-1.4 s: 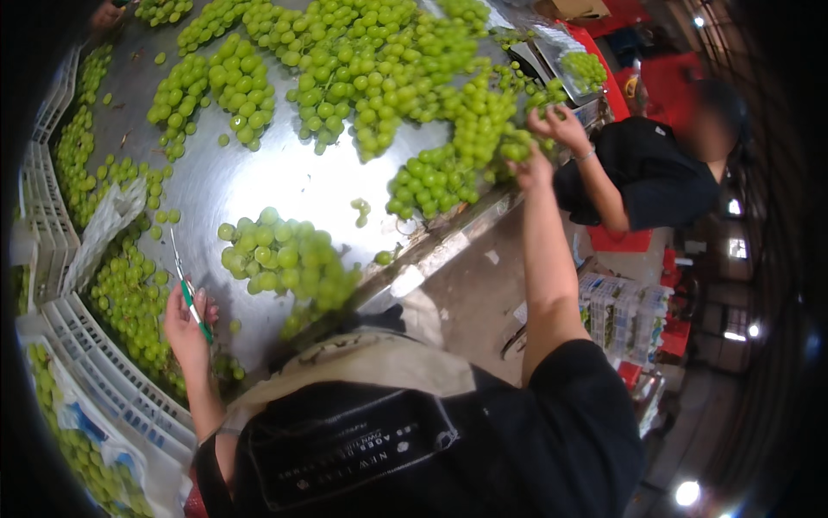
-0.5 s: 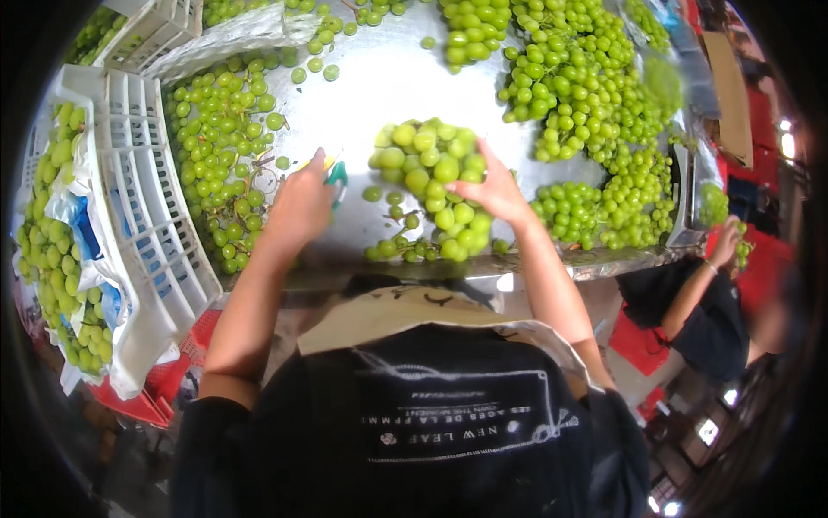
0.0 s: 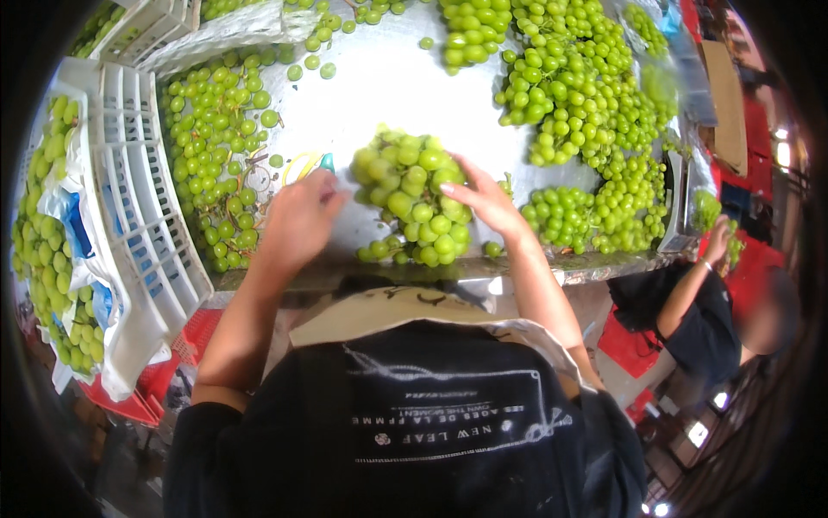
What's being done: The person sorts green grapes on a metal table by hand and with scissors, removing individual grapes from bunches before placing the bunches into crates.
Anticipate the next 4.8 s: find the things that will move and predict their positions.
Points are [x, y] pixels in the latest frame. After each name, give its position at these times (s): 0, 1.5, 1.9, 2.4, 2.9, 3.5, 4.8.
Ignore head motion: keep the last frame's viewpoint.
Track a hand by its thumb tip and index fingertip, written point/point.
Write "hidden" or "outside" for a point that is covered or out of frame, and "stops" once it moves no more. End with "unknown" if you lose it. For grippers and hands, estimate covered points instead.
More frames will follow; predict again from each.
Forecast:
green and yellow scissors: [318, 164] [318, 164] [319, 163] [320, 162] [320, 161] [344, 182] [410, 234]
long bunch of large green grapes: [414, 192] [534, 174] [531, 174] [529, 179] [538, 185] [528, 182] [516, 184]
left hand: [343, 199]/[328, 176] [503, 219]/[487, 128] [399, 155]/[397, 146] [404, 156]/[407, 143] [321, 172]/[314, 148] [346, 218]/[356, 159] [376, 221]/[409, 192]
right hand: [441, 186]/[448, 153] [608, 162]/[543, 112] [591, 164]/[522, 118] [589, 161]/[517, 115] [599, 180]/[531, 129] [588, 169]/[529, 116] [603, 183]/[538, 125]

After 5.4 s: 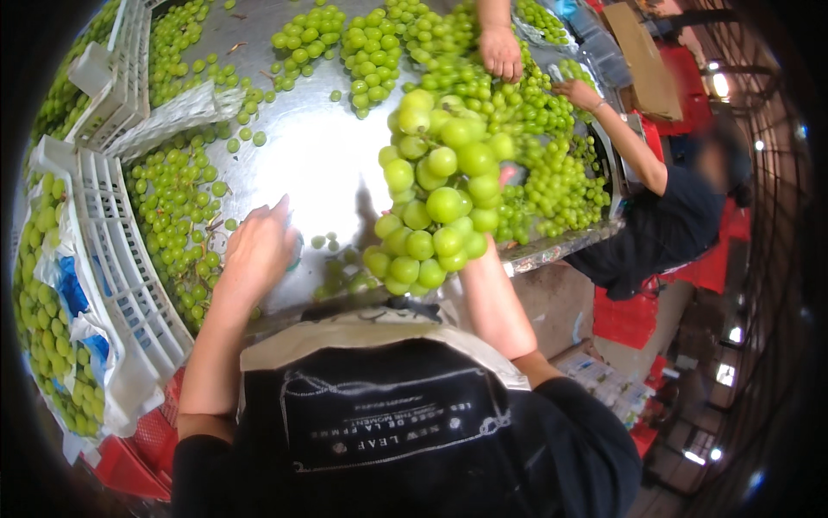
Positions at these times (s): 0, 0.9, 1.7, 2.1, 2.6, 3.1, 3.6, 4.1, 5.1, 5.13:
long bunch of large green grapes: [437, 189] [397, 162] [317, 158] [295, 162] [357, 166] [398, 175] [394, 184] [382, 193] [376, 196] [374, 196]
left hand: [290, 236]/[282, 198] [390, 277]/[341, 158] [229, 182]/[312, 138] [208, 195]/[295, 138] [274, 152]/[337, 142] [325, 179]/[319, 134] [379, 197]/[358, 102] [371, 159]/[366, 90] [348, 117]/[352, 89] [352, 129]/[356, 93]
right hand: [508, 170]/[440, 142] [405, 233]/[457, 132] [386, 275]/[395, 142] [389, 200]/[391, 149] [411, 176]/[345, 158] [454, 193]/[382, 172] [406, 240]/[390, 171] [409, 239]/[388, 178] [410, 246]/[383, 183] [407, 247]/[384, 180]

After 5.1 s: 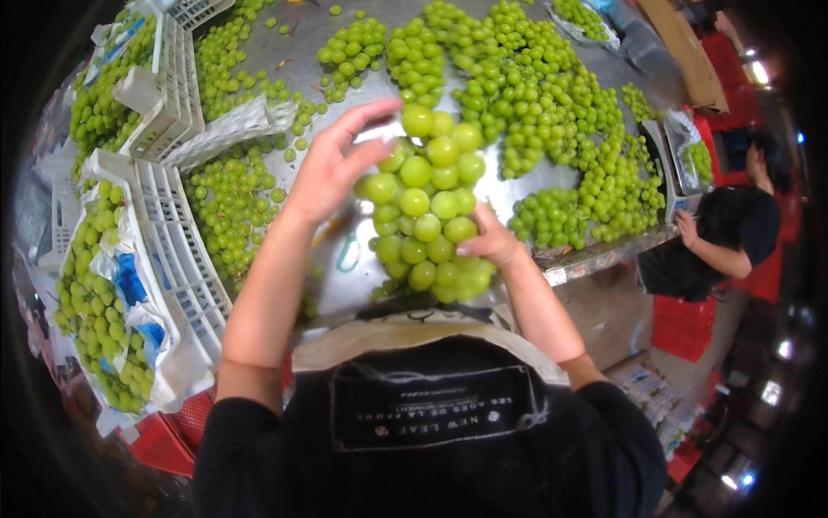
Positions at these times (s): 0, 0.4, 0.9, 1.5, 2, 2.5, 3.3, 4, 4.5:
long bunch of large green grapes: [424, 202] [425, 192] [425, 193] [469, 171] [476, 165] [461, 175] [454, 186] [414, 179] [355, 174]
left hand: [395, 140]/[397, 105] [397, 171]/[388, 130] [386, 175]/[379, 146] [419, 222]/[410, 178] [440, 236]/[433, 210] [409, 194]/[381, 150] [419, 222]/[423, 198] [371, 166]/[379, 138] [335, 149]/[383, 134]
right hand: [456, 250]/[434, 186] [451, 229]/[429, 172] [459, 216]/[425, 178] [513, 194]/[454, 161] [495, 209]/[470, 162] [476, 231]/[465, 164] [490, 228]/[446, 183] [428, 239]/[468, 143] [427, 239]/[439, 143]

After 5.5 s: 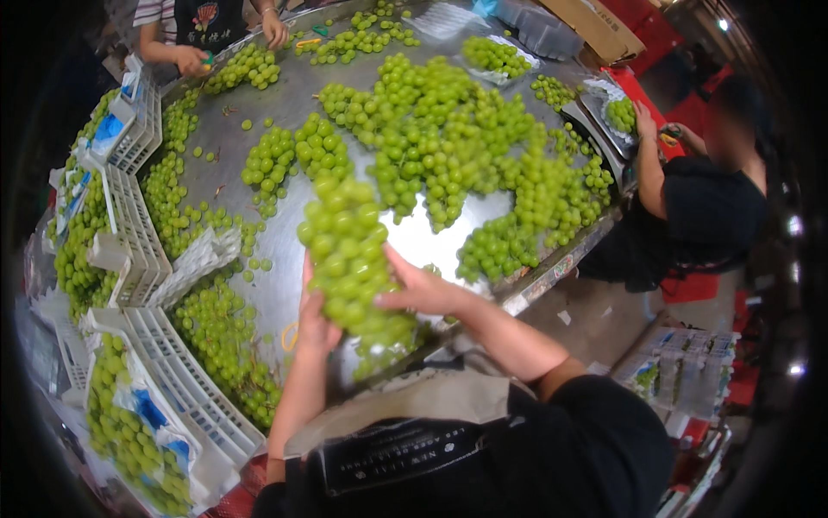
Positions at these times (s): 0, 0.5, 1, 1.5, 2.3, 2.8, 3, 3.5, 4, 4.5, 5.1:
green and yellow scissors: [291, 337] [291, 337] [291, 337] [291, 337] [291, 337] [291, 337] [291, 337] [291, 337] [291, 337] [291, 337] [312, 328]
long bunch of large green grapes: [349, 259] [302, 299] [300, 308] [324, 274] [477, 131] hidden hidden hidden [441, 160] stops
small bunch of green grapes: [476, 127] [463, 123] [465, 127] [472, 92] [565, 135] [517, 131] [499, 143] [475, 208] [425, 254] [400, 279] [399, 280]
left hand: [329, 291]/[325, 250] [286, 302]/[307, 270] [283, 308]/[303, 278] [300, 268]/[326, 242] [475, 105]/[458, 105] [462, 143]/[461, 122] [482, 189]/[482, 166] [396, 234]/[375, 208] [410, 271]/[414, 230] [320, 291]/[326, 280] [310, 354]/[292, 330]
right hand: [379, 283]/[371, 238] [455, 119]/[471, 113] [469, 113]/[471, 108] [494, 98]/[493, 93] [570, 125]/[558, 115] [520, 125]/[492, 113] [502, 131]/[472, 121] [479, 150]/[476, 138] [466, 184]/[437, 142] [426, 229]/[385, 232] [416, 247]/[391, 235]

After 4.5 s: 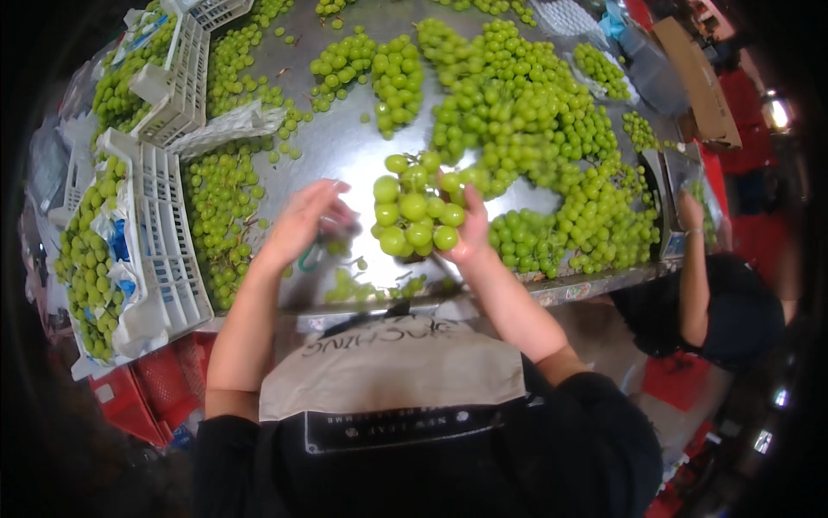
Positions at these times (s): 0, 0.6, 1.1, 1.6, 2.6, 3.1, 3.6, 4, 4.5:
green and yellow scissors: [312, 251] [312, 232] [315, 236] [313, 227] [336, 221] [340, 221] [317, 194] [286, 206] [338, 197]
small bunch of green grapes: [419, 207] [415, 207] [415, 215] [417, 218] [410, 223] [404, 227] [419, 219] [563, 174] hidden
left hand: [335, 191]/[347, 185] [298, 256]/[292, 225] [306, 255]/[294, 221] [321, 251]/[313, 220] [319, 250]/[336, 200] [320, 250]/[341, 200] [317, 224]/[314, 186] [292, 229]/[285, 205] [337, 225]/[334, 213]
right hand: [468, 181]/[426, 168] [450, 192]/[431, 172] [452, 199]/[430, 180] [453, 203]/[434, 178] [449, 202]/[413, 192] [443, 204]/[406, 195] [455, 200]/[424, 188] [582, 166]/[591, 155] [614, 150]/[631, 143]

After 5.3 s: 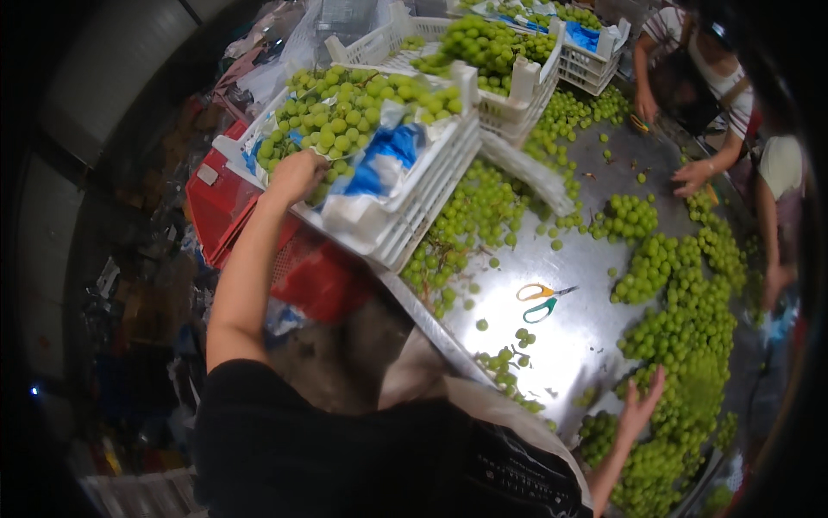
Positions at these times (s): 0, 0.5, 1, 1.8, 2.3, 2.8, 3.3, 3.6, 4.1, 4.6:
plump bunch of pale green grapes: [317, 145] [315, 148] [274, 83] [639, 298] [623, 281] [688, 335] [706, 358] [711, 365] [715, 382] [712, 399]
left hand: [325, 174]/[323, 170] [297, 144]/[292, 144] [242, 27]/[252, 31] [641, 261]/[636, 267] [633, 190]/[635, 200] [597, 263]/[600, 266] [530, 295]/[531, 297] [516, 307]/[518, 305] [503, 310]/[506, 306] [512, 321]/[515, 313]
right hand: [633, 385]/[661, 369] [617, 379]/[643, 355] [602, 365]/[629, 339] [619, 348]/[606, 330] [655, 327]/[623, 273] [687, 379]/[685, 331] [701, 375]/[704, 362] [707, 385]/[709, 374] [710, 400]/[713, 396] [704, 433]/[717, 400]

